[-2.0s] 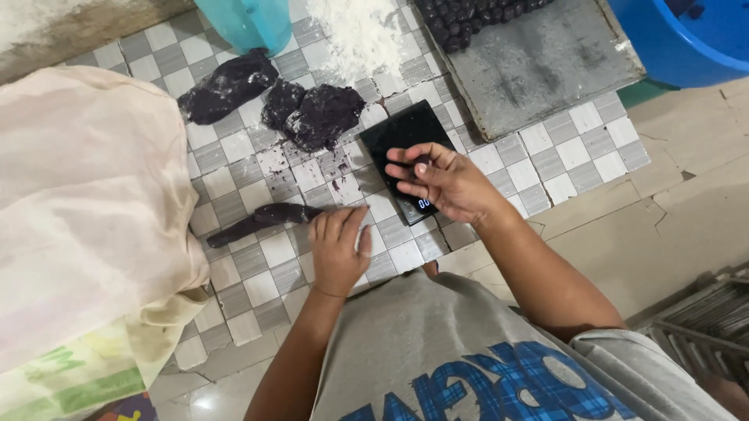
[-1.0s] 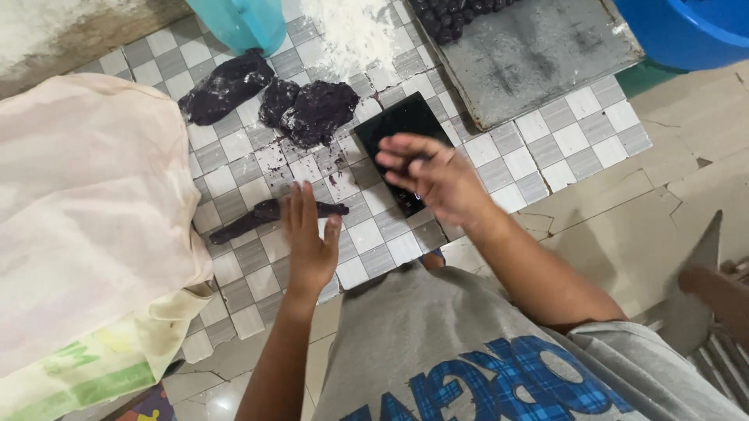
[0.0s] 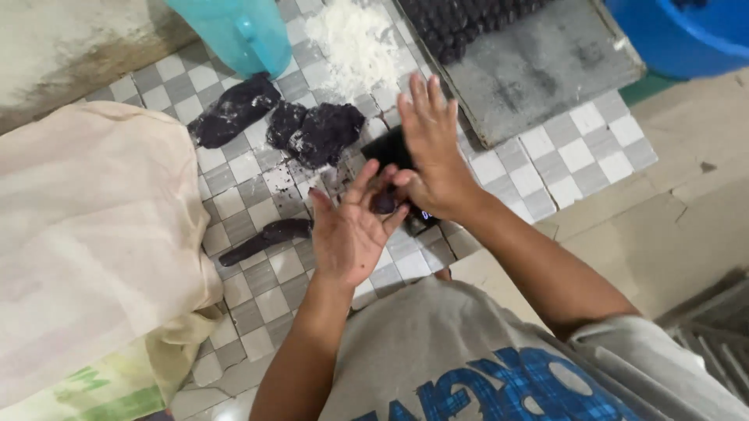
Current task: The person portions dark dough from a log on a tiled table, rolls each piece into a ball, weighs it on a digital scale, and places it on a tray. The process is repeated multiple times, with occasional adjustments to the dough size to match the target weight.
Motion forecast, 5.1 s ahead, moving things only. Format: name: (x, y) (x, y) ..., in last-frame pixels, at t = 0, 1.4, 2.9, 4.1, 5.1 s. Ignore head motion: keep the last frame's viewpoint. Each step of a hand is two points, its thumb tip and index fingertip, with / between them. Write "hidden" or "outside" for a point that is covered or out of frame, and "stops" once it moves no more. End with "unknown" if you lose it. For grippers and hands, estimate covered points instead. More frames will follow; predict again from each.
dark dough log: (274, 233) (274, 233) (287, 229) stops
dark dough ball: (384, 202) hidden (424, 165) (421, 159) (421, 159)
left hand: (309, 190)/(380, 160) (327, 257)/(318, 246) (364, 224)/(355, 219) (359, 246)/(348, 223) (363, 228)/(348, 224)
right hand: (392, 184)/(399, 103) (413, 173)/(404, 127) (426, 177)/(418, 161) (435, 158)/(428, 127) (474, 179)/(471, 151)

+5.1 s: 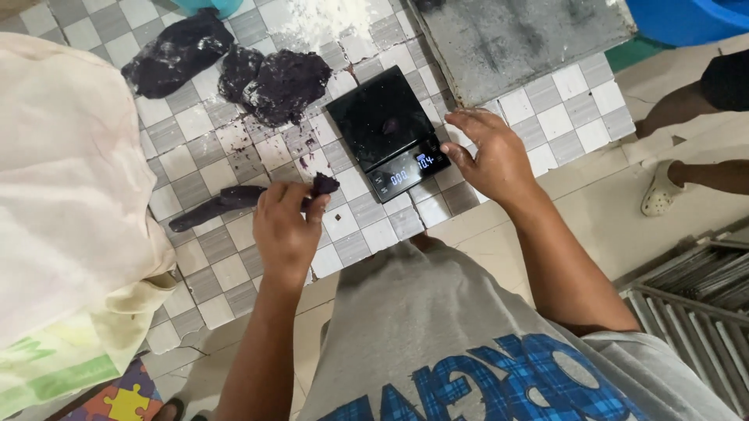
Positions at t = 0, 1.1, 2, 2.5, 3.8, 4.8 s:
left hand: (327, 198)/(310, 193) (321, 172)/(306, 156) (322, 141)/(311, 128) (351, 140)/(328, 130) (320, 150)/(308, 142) (324, 106)/(396, 46)
right hand: (446, 148)/(444, 118) (393, 137)/(384, 104) (392, 131)/(381, 100) (393, 127)/(385, 116) (410, 111)/(404, 86) (335, 75)/(374, 71)

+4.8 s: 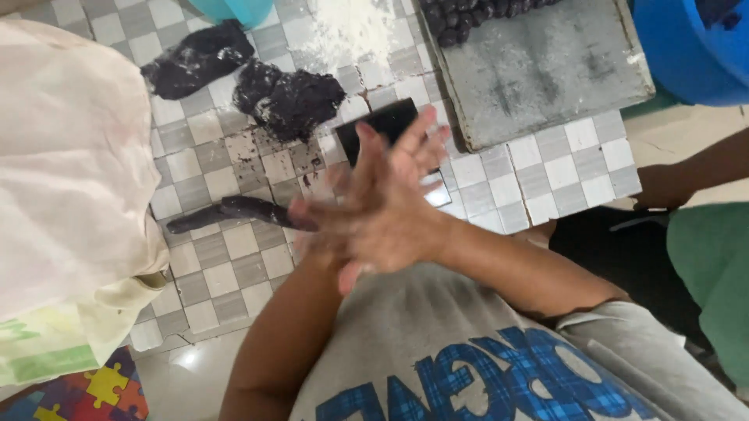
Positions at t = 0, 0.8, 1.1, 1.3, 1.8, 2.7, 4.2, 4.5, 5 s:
dark dough ball: hidden (444, 126) (412, 146) (390, 159) (460, 117) (393, 154) (453, 128) (461, 118) (402, 170)
left hand: (330, 148)/(409, 98) (389, 177)/(372, 142) (377, 168)/(366, 159) (381, 159)/(374, 156) (328, 164)/(321, 156) (350, 184)/(353, 173) (353, 192)/(349, 179) (387, 179)/(381, 157) (390, 166)/(390, 159)
right hand: (346, 114)/(382, 130) (425, 138)/(422, 113) (388, 163)/(385, 122) (370, 177)/(363, 141) (455, 106)/(443, 96) (375, 170)/(371, 132) (437, 136)/(434, 116) (443, 131)/(444, 100) (383, 188)/(371, 137)

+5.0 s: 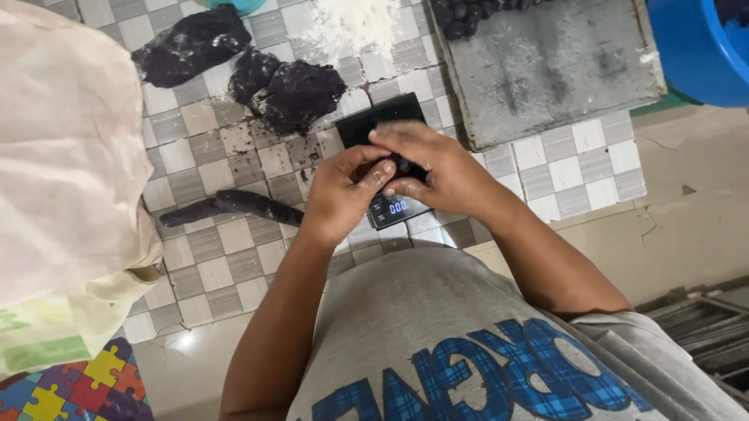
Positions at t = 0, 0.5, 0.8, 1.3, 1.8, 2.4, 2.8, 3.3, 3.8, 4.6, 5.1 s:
dark dough ball: (404, 167) (452, 128) (431, 144) (395, 171) (391, 196) (445, 142) (479, 109) (495, 88) (510, 69) stops
left hand: (391, 163)/(391, 156) (330, 151)/(336, 148) (335, 170)/(338, 165) (366, 179)/(377, 181) (374, 192)/(376, 198) (304, 188)/(324, 187) (316, 185)/(331, 188) (326, 192)/(339, 192) (332, 205)/(335, 200) (319, 213)/(322, 197) (290, 201)/(295, 176)
right hand: (384, 187)/(372, 134) (419, 137)/(405, 110) (458, 119)/(438, 166) (371, 192)/(370, 154) (374, 212)/(367, 184) (395, 149)/(385, 132) (490, 85)/(472, 93) (497, 105)/(494, 86) (364, 193)/(362, 181) (389, 173)/(388, 148) (357, 173)/(349, 154)

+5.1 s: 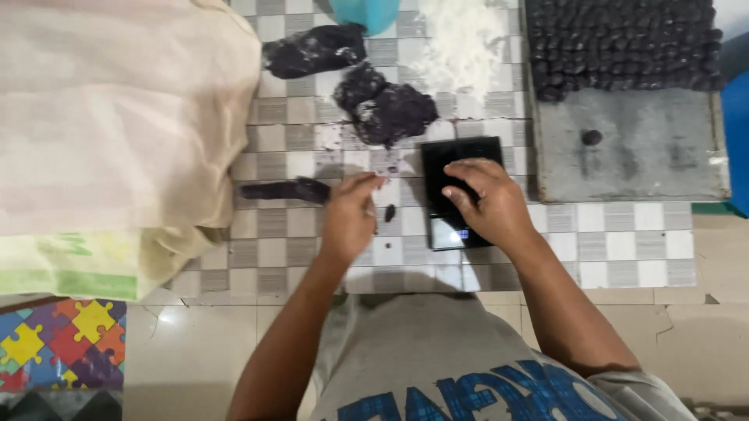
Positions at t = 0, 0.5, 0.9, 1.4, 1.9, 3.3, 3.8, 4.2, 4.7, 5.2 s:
pale pink flour sack cloth: (117, 111) (117, 111) (128, 123) (119, 163) (140, 189) (144, 192) (113, 139) stops
long black-handled knife: hidden hidden hidden hidden hidden outside (96, 53) outside (13, 237) hidden
left hand: (368, 202)/(380, 181) (56, 199)/(61, 183) outside (32, 27)/(24, 12) outside outside (79, 167)/(71, 140) (107, 238)/(113, 220) (260, 305)/(261, 289) (301, 311)/(298, 283)
right hand: (444, 192)/(442, 174) (146, 54)/(125, 15) (132, 1)/outside (66, 108)/(69, 112) outside outside (179, 96)/(183, 105) (79, 182)/(83, 193) (159, 280)/(158, 284) (398, 211)/(390, 194)

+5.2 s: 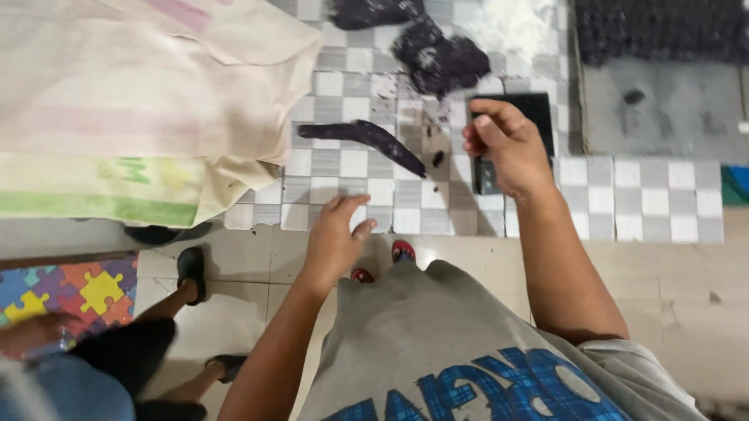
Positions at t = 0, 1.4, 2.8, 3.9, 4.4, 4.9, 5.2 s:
dark dough log: (367, 133) (378, 127) (379, 125) (417, 114) stops
dark dough ball: hidden (519, 120) (550, 109) (550, 109) (594, 105) (665, 100) hidden
left hand: (372, 223)/(369, 198) (455, 167)/(453, 143) (417, 174)/(419, 164) (541, 116)/(526, 105) (600, 84)/(684, 61) (647, 62)/(656, 47) (504, 136)/(504, 110)
right hand: (477, 121)/(470, 107) (506, 131)/(510, 117) (581, 131)/(584, 116) (563, 128)/(567, 105) (564, 157)/(604, 61) (733, 61)/(722, 13) (612, 134)/(605, 123)

